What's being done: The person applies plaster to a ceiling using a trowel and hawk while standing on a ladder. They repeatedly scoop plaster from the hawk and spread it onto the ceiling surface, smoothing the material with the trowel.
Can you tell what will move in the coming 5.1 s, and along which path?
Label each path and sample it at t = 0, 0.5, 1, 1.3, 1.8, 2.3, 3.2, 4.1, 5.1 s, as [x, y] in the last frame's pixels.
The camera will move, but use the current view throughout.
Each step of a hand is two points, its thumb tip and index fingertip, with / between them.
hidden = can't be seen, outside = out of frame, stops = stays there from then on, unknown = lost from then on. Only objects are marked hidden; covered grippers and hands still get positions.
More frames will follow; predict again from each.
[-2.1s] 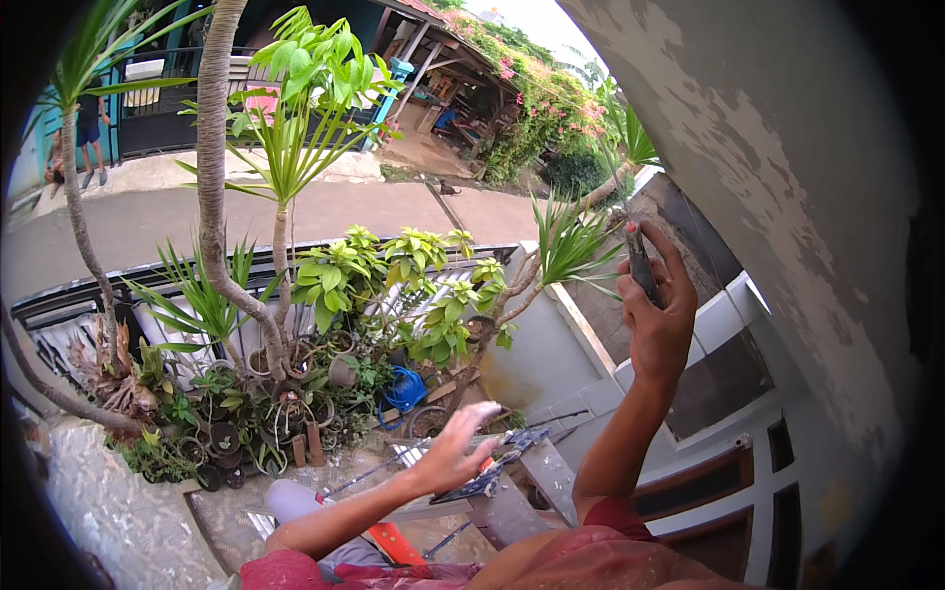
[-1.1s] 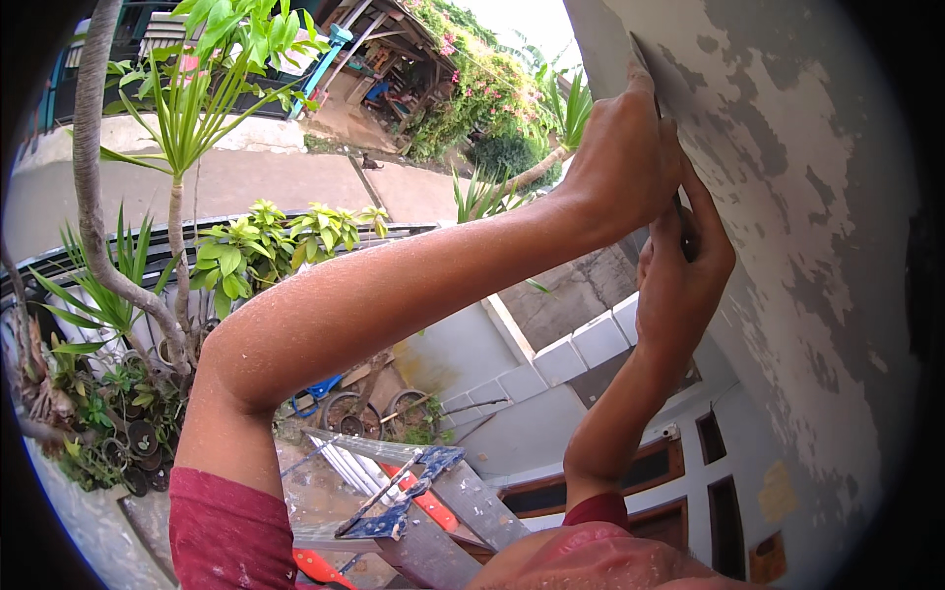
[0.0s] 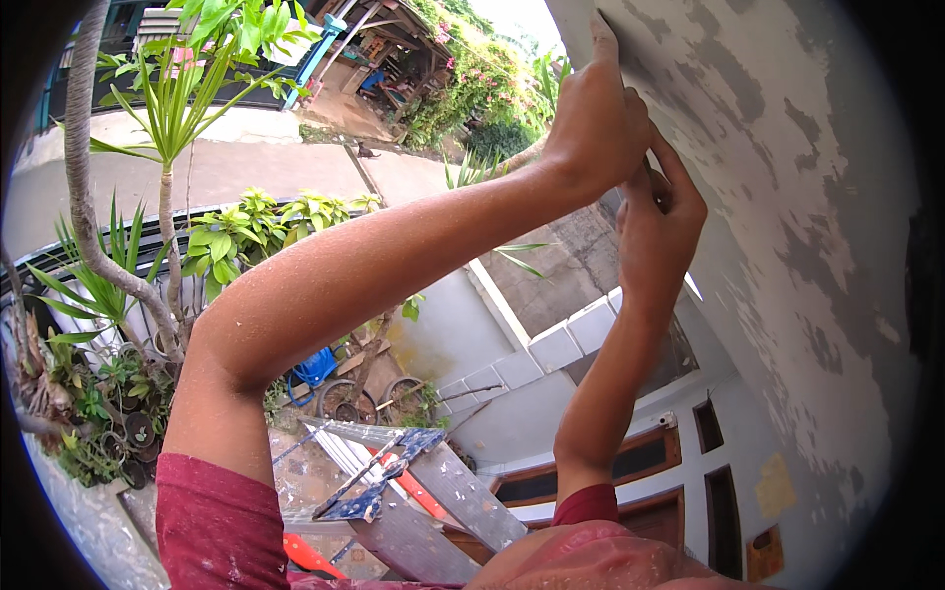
metal putty knife with black handle: [635, 115] [615, 86] [634, 113] [644, 124] [635, 112] [635, 102] [643, 116] [641, 94] [628, 87]
left hand: [631, 101]/[586, 31] [619, 78]/[604, 57] [624, 104]/[578, 27] [638, 121]/[589, 40] [633, 92]/[612, 67] [627, 70]/[610, 63] [629, 100]/[613, 88] [629, 86]/[581, 15] [620, 80]/[587, 39]
right hand: [629, 159]/[641, 119] [614, 140]/[624, 103] [611, 150]/[628, 111] [631, 166]/[647, 135] [626, 168]/[636, 130] [622, 156]/[632, 127] [634, 147]/[636, 144] [640, 144]/[644, 135] [630, 135]/[629, 130]

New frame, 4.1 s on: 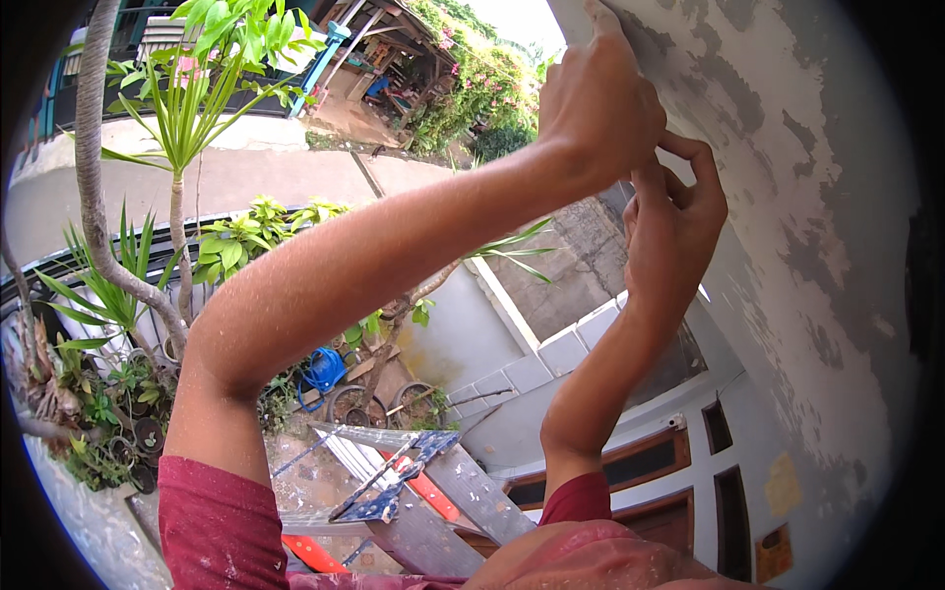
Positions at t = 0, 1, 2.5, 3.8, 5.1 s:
metal putty knife with black handle: [647, 103] [634, 96] [725, 66] [763, 133] outside
left hand: [635, 95]/[587, 26] [626, 90]/[593, 49] [701, 84]/outside [732, 132]/outside unknown
right hand: [647, 152]/[650, 143] [637, 143]/[635, 139] [670, 200]/[721, 137] [700, 224]/[761, 172] [604, 61]/outside

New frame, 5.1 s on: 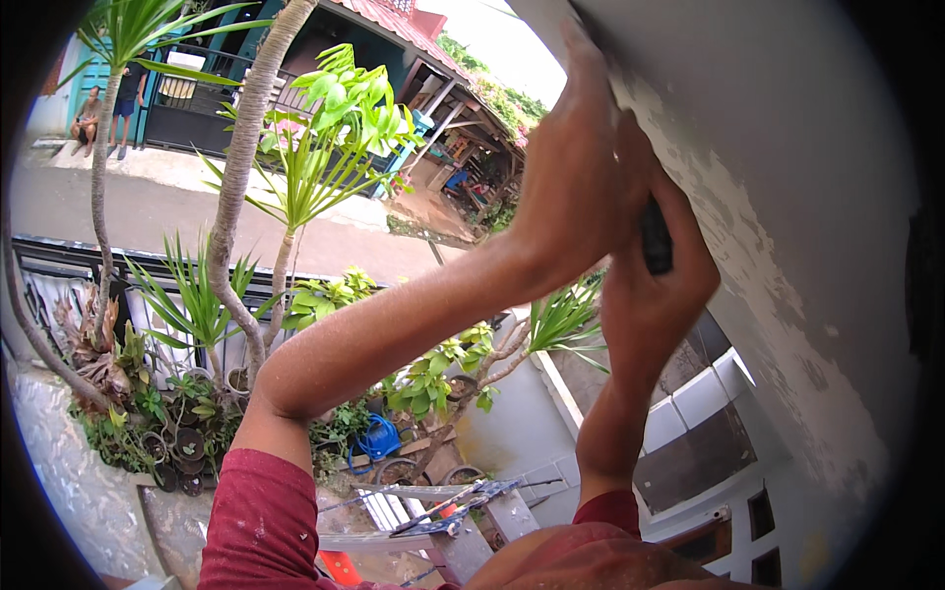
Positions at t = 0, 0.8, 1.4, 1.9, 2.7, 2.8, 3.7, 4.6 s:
metal putty knife with black handle: [626, 130] [642, 127] [611, 96] [587, 64] [628, 129] [636, 149] [637, 149] [652, 147]
left hand: [640, 145]/[582, 35] [640, 148]/[584, 37] [615, 114]/[545, 2] [600, 95]/outside [630, 143]/[572, 39] [638, 161]/[583, 53] [638, 149]/[588, 61] [652, 165]/[604, 68]
right hand: [637, 214]/[655, 159] [639, 217]/[660, 161] [612, 190]/[632, 133] [597, 164]/[619, 114] [624, 215]/[641, 165] [630, 229]/[648, 181] [628, 217]/[646, 176] [639, 228]/[658, 183]

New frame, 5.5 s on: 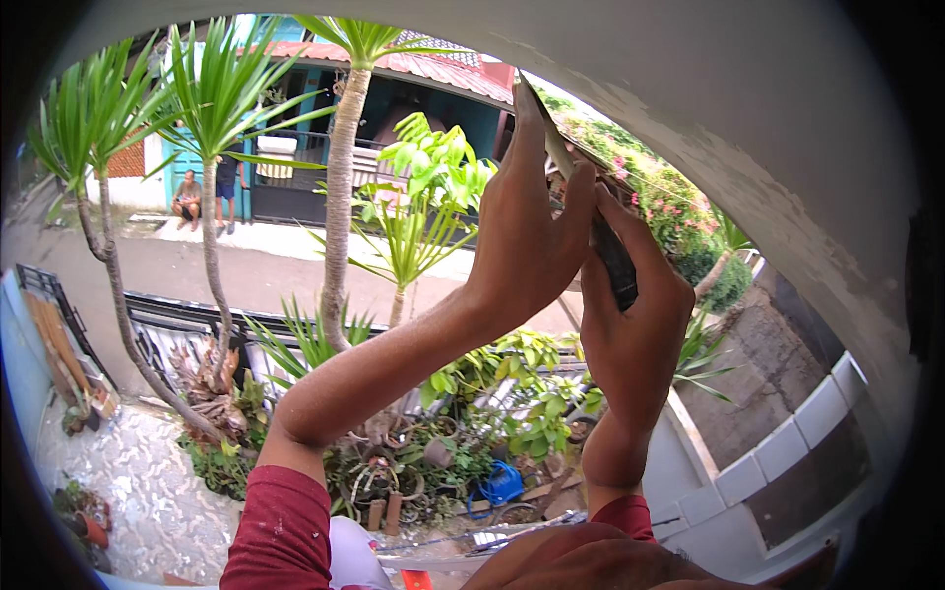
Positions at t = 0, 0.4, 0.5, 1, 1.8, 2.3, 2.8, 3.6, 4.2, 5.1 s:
metal putty knife with black handle: [579, 180] [562, 236] [576, 238] [613, 229] [685, 233] [709, 216] [697, 188] [742, 222] [722, 211] [709, 208]
left hand: [588, 173]/[522, 89] [571, 232]/[521, 143] [583, 231]/[538, 137] [620, 230]/[591, 162] [708, 216]/[675, 202] [735, 233]/[722, 183] [701, 234]/[702, 168] [775, 267]/[765, 169] [723, 265]/[731, 183] [705, 244]/[713, 204]
right hand: [589, 248]/[601, 194] [570, 297]/[585, 254] [577, 296]/[593, 253] [610, 291]/[636, 245] [670, 287]/[695, 250] [688, 256]/[703, 226] [686, 219]/[695, 187] [694, 261]/[724, 228] [684, 270]/[700, 244] [683, 245]/[700, 217]

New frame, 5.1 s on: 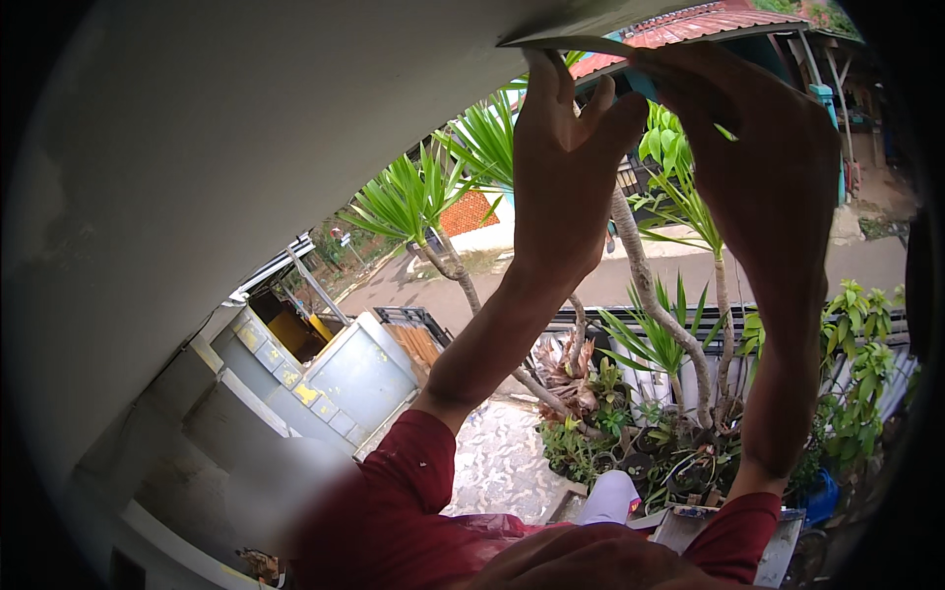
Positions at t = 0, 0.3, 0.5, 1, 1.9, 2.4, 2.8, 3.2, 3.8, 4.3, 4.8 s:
metal putty knife with black handle: [628, 53] [664, 54] [666, 49] [629, 50] [577, 55] [580, 76] [588, 93] [682, 68] [594, 48] [599, 59] [619, 47]
left hand: [635, 88]/[610, 54] [660, 95]/[629, 55] [648, 89]/[619, 57] [611, 83]/[590, 47] [610, 101]/[573, 67] [563, 109]/[528, 60] [541, 127]/[517, 81] [649, 106]/[611, 30] [616, 76]/[563, 8] [614, 74]/[568, 15] [613, 35]/[602, 21]
right hand: [671, 95]/[659, 58] [696, 99]/[686, 56] [695, 94]/[683, 49] [664, 84]/[657, 50] [633, 86]/[632, 76] [592, 100]/[583, 78] [616, 132]/[621, 125] [736, 135]/[701, 77] [648, 60]/[613, 31] [663, 77]/[619, 50] [679, 108]/[603, 52]

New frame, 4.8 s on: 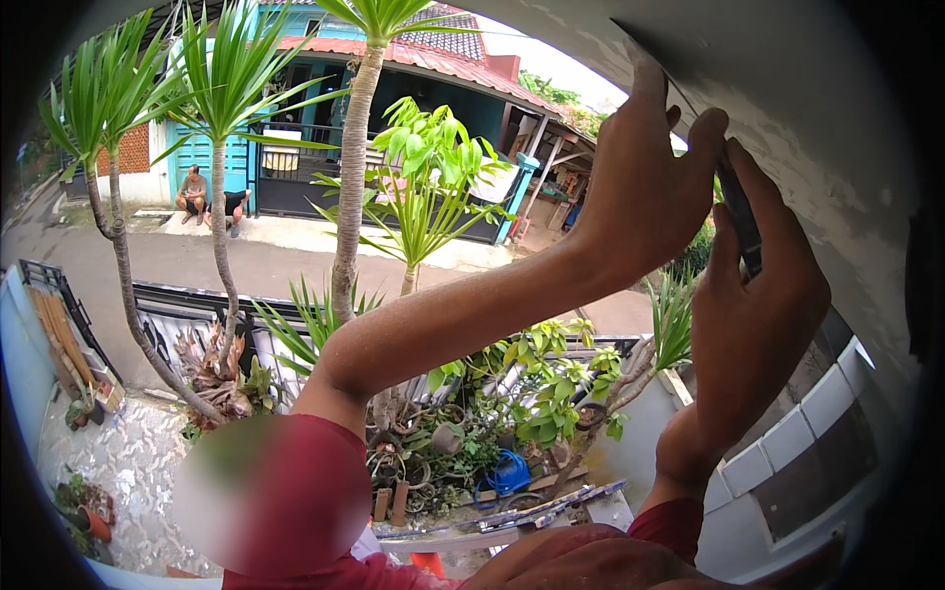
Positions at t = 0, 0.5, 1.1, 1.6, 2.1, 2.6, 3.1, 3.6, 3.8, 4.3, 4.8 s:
metal putty knife with black handle: [706, 133] [692, 124] [664, 111] [670, 116] [630, 91] [629, 80] [613, 91] [609, 179] [704, 186] [727, 178] [724, 174]
left hand: [694, 114]/[689, 95] [693, 119]/[673, 79] [683, 96]/[654, 79] [672, 91]/[640, 79] [630, 67]/[614, 63] [631, 67]/[605, 46] [603, 54]/[590, 39] [608, 168]/[601, 161] [706, 173]/[681, 153] [727, 175]/[718, 160] [713, 155]/[695, 139]
right hand: [720, 210]/[724, 140] [704, 224]/[711, 157] [709, 194]/[708, 137] [697, 174]/[696, 121] [653, 156]/[653, 107] [666, 157]/[660, 102] [623, 151]/[626, 99] [638, 229]/[632, 189] [716, 243]/[720, 195] [738, 237]/[741, 193] [730, 221]/[730, 184]

